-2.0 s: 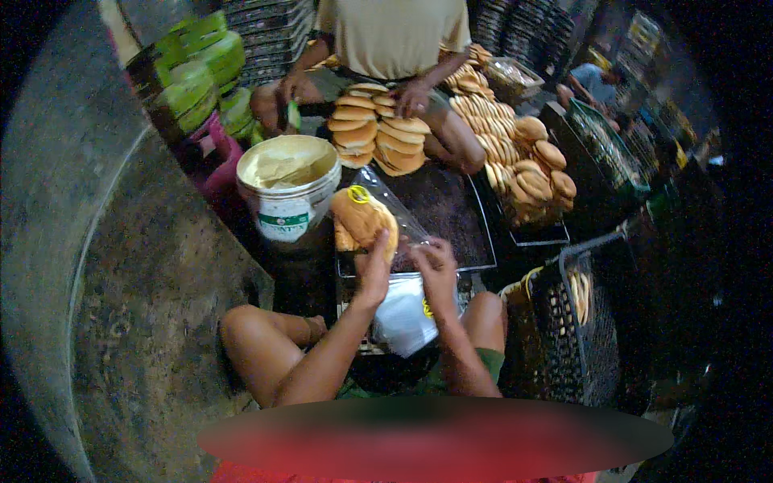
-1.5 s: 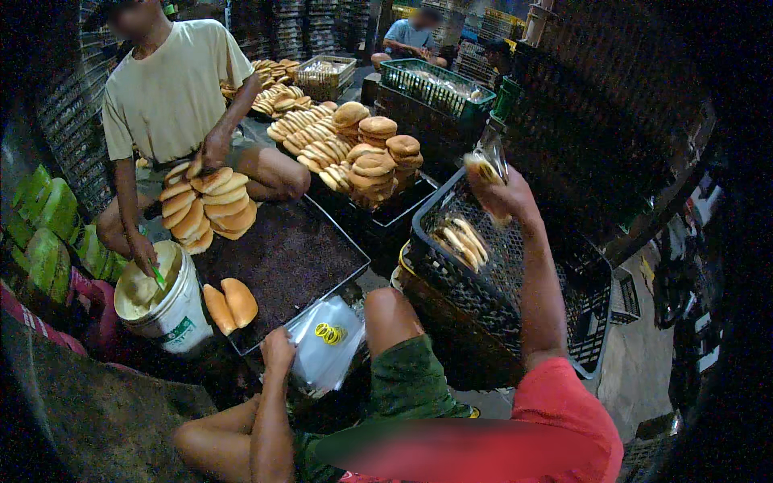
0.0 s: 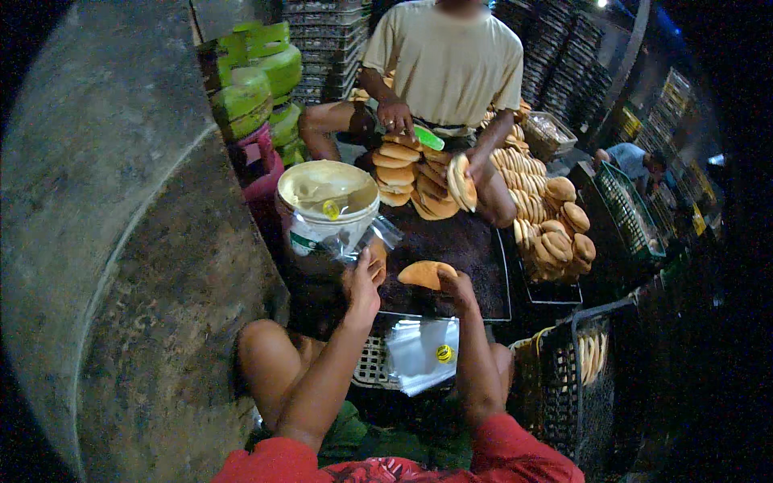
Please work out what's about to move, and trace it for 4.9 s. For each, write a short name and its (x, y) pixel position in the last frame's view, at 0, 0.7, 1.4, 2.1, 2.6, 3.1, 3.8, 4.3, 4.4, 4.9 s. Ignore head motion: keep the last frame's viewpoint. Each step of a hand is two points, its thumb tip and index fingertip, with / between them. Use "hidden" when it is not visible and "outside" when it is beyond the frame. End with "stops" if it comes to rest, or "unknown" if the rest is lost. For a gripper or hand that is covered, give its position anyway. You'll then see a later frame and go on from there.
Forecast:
filled bun: (426, 274) (406, 278) (521, 288) (598, 347) hidden hidden hidden hidden hidden hidden
clear plastic bag with yellow sticker: (350, 234) (382, 249) (529, 283) (599, 345) hidden hidden hidden hidden hidden hidden
filled bun: hidden hidden (398, 269) (398, 269) (391, 269) (436, 270) (421, 275) (395, 266) (430, 277) (621, 327)
clear plastic bag with yellow sticker: hidden hidden (433, 352) (424, 275) (350, 221) (333, 251) (410, 250) (404, 265) (434, 274) (622, 325)
left hand: (363, 249)/(368, 256) (396, 258)/(401, 255) (430, 337)/(422, 314) (406, 290)/(400, 282) (346, 242)/(354, 254) (356, 259)/(362, 267) (432, 291)/(427, 278) (407, 281)/(410, 271) (434, 293)/(437, 289) (393, 336)/(388, 330)
right hand: (439, 271)/(439, 275) (432, 294)/(428, 278) (536, 294)/(535, 289) (615, 317)/(623, 316) (388, 244)/(403, 249) (447, 299)/(449, 279) (442, 288)/(439, 281) (456, 295)/(463, 288) (471, 295)/(475, 284) (619, 328)/(628, 321)

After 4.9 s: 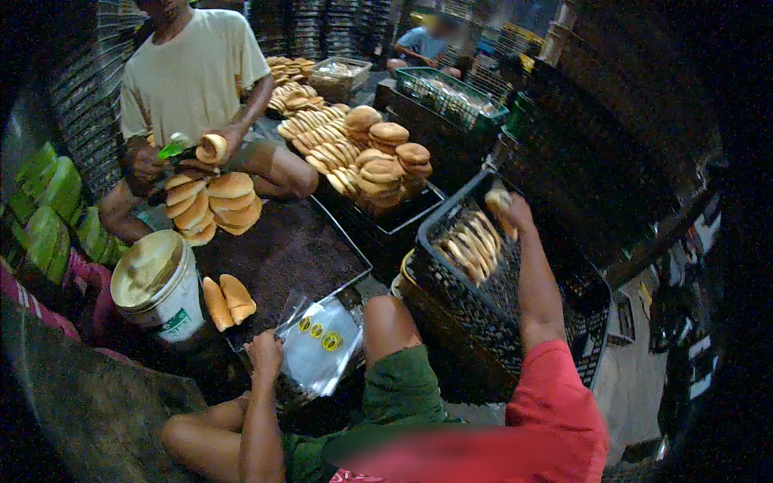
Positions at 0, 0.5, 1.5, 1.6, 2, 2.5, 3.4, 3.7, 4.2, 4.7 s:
filled bun: (499, 203) (491, 227) (491, 227) (491, 227) (491, 227) (491, 227) (491, 227) (491, 227) hidden hidden
clear plastic bag with yellow sticker: (499, 200) (491, 227) (491, 227) (491, 227) (491, 227) (491, 227) (491, 227) (491, 227) hidden hidden
filled bun: (238, 298) (238, 298) (256, 299) (253, 299) (264, 296) (265, 308) (237, 304) (235, 309) (321, 286) (500, 204)
clear plastic bag with yellow sticker: (304, 326) (225, 274) (205, 308) (196, 317) (188, 305) (199, 303) (211, 291) (206, 296) (324, 278) (501, 202)
left hand: (280, 342)/(274, 340) (234, 304)/(246, 310) (209, 310)/(220, 302) (214, 302)/(220, 297) (237, 295)/(238, 292) (240, 298)/(242, 293) (232, 304)/(226, 295) (229, 305)/(219, 295) (323, 329)/(314, 319) (280, 345)/(273, 340)
right hand: (498, 204)/(504, 194) (343, 215)/(347, 202) (269, 295)/(276, 287) (267, 298)/(273, 281) (278, 293)/(277, 277) (265, 309)/(265, 285) (279, 312)/(275, 305) (273, 320)/(275, 317) (333, 275)/(329, 273) (495, 205)/(507, 202)

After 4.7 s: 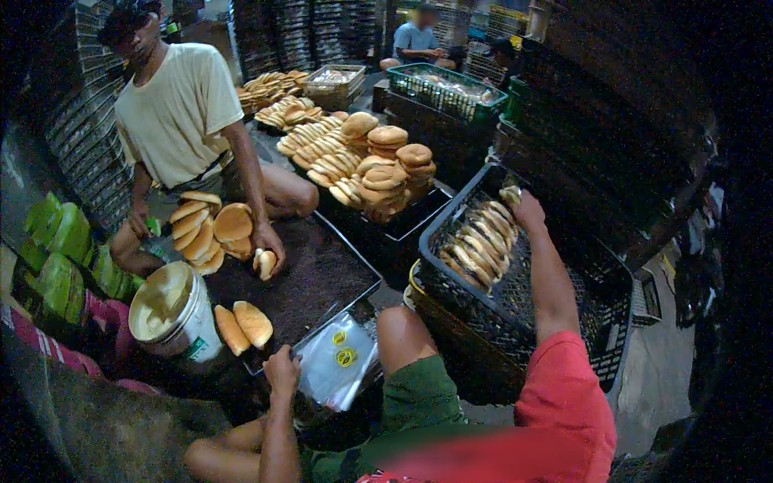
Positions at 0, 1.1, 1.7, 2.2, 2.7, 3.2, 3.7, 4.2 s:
filled bun: hidden (220, 305) (232, 323) (289, 305) (286, 338) (293, 356) (291, 365) (284, 356)
clear plastic bag with yellow sticker: (329, 348) (165, 348) (185, 327) (216, 325) (250, 328) (229, 350) (214, 358) (240, 341)
left hand: (298, 359)/(291, 354) (189, 348)/(193, 347) (198, 339)/(206, 342) (232, 331)/(236, 332) (259, 337)/(272, 327) (260, 353)/(269, 343) (257, 354)/(255, 345) (265, 354)/(268, 344)
right hand: (507, 201)/(520, 196) (302, 336)/(309, 333) (249, 293)/(255, 277) (309, 289)/(319, 284) (316, 324)/(318, 307) (321, 351)/(323, 328) (321, 357)/(320, 329) (317, 357)/(318, 328)

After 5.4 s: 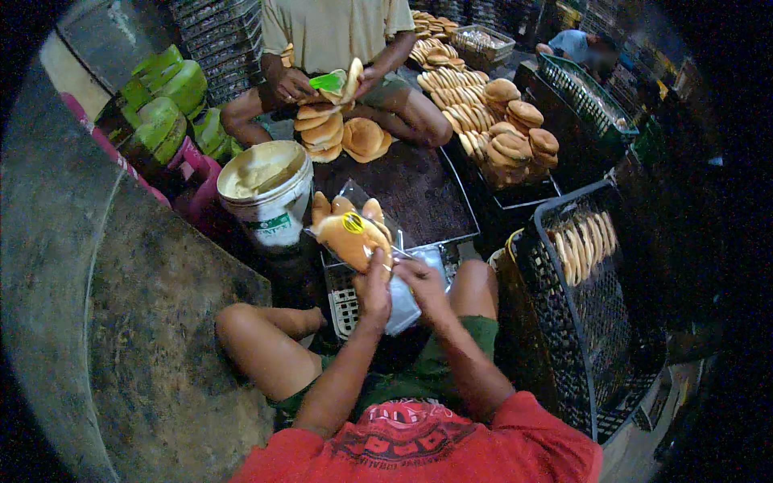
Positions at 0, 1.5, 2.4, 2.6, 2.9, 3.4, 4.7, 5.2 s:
filled bun: (355, 242) (609, 230) (609, 230) (609, 230) (609, 230) (609, 230) hidden hidden
clear plastic bag with yellow sticker: (358, 232) (609, 230) (609, 230) (609, 230) (609, 230) (609, 230) hidden hidden
filled bun: (374, 214) (374, 214) (403, 221) (404, 231) (397, 251) (394, 252) (625, 257) (582, 309)
clear plastic bag with yellow sticker: hidden (338, 209) (313, 219) (352, 221) (337, 225) (354, 228) (624, 258) (582, 309)
clear plastic bag with yellow sticker: hidden hidden hidden hidden hidden hidden (403, 288) (377, 229)
left hand: (379, 250)/(386, 251) (323, 232)/(329, 232) (337, 226)/(346, 227) (363, 229)/(374, 225) (364, 233)/(368, 233) (369, 232)/(378, 229) (373, 284)/(369, 272) (361, 251)/(357, 250)
right hand: (403, 269)/(403, 258) (446, 231)/(453, 224) (425, 218)/(425, 215) (424, 227)/(424, 221) (426, 242)/(420, 235) (417, 245)/(414, 233) (613, 278)/(617, 259) (581, 279)/(588, 269)

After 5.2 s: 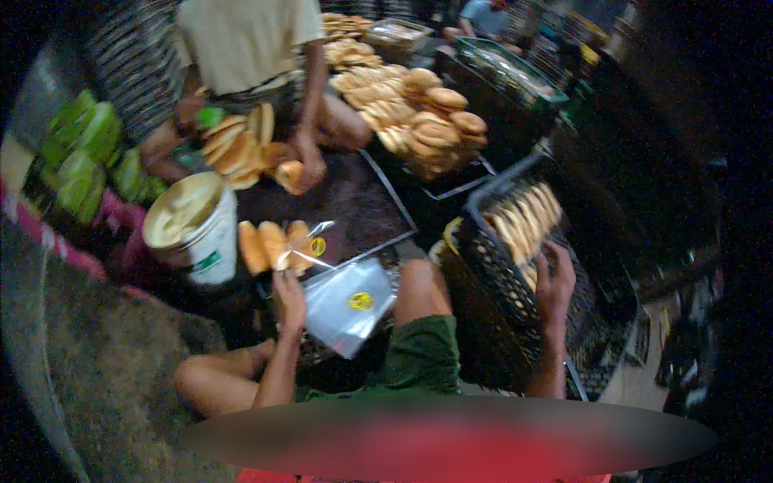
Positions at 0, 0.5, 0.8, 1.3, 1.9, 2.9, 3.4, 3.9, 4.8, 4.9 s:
filled bun: (298, 245) (298, 249) (295, 223) (312, 249) (297, 250) (542, 282) (555, 284) stops
clear plastic bag with yellow sticker: (308, 248) (198, 239) (209, 259) (247, 259) (280, 237) (542, 282) (555, 284) stops
filled bun: hidden hidden hidden (288, 228) (288, 228) (288, 228) (288, 228) (324, 230) (337, 251) (334, 254)
clear plastic bag with yellow sticker: hidden hidden hidden hidden hidden (346, 300) (268, 236) (203, 243) (275, 241) (278, 241)
left hand: (296, 273)/(293, 272) (219, 254)/(229, 254) (237, 255)/(244, 256) (278, 247)/(288, 244) (265, 249)/(271, 240) (312, 287)/(304, 288) (256, 254)/(266, 260) (233, 248)/(241, 247) (298, 247)/(306, 242) (298, 249)/(305, 246)
right hand: (531, 260)/(536, 249) (288, 230)/(309, 219) (312, 231)/(319, 205) (337, 246)/(335, 237) (331, 265)/(329, 263) (543, 285)/(549, 267) (327, 228)/(334, 220) (333, 210)/(333, 213) (361, 246)/(363, 232) (357, 249)/(357, 234)

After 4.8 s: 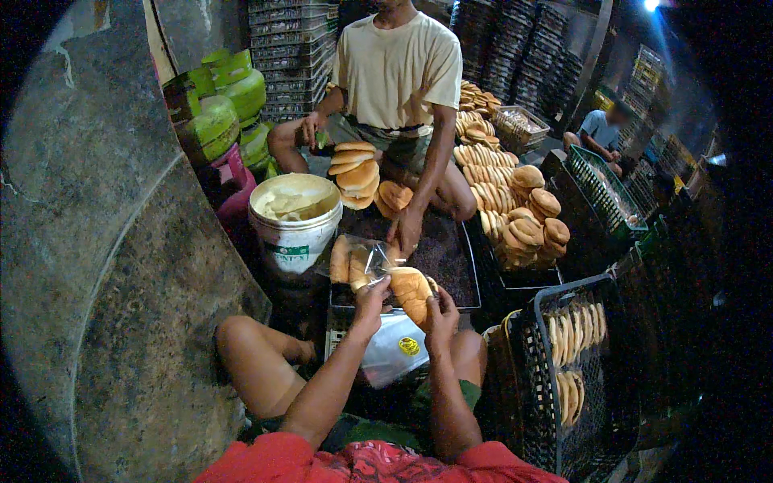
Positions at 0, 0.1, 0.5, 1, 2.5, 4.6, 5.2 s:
filled bun: (412, 293) (409, 294) (404, 289) (397, 292) (590, 374) stops
clear plastic bag with yellow sticker: (365, 262) (367, 263) (356, 265) (378, 252) (588, 375) stops
filled bun: hidden (378, 262) (378, 262) (378, 262) (378, 262) (401, 294) (378, 285)
clear plastic bag with yellow sticker: hidden hidden hidden hidden (385, 337) (350, 258) (355, 262)
left hand: (382, 276)/(388, 276) (382, 277)/(387, 278) (385, 283)/(385, 278) (399, 292)/(396, 285) (359, 318)/(354, 313) (370, 271)/(371, 274) (350, 262)/(355, 261)
right hand: (432, 299)/(438, 289) (429, 300)/(433, 288) (422, 299)/(428, 285) (420, 300)/(425, 286) (596, 379)/(602, 373) (419, 290)/(415, 285) (401, 301)/(398, 296)

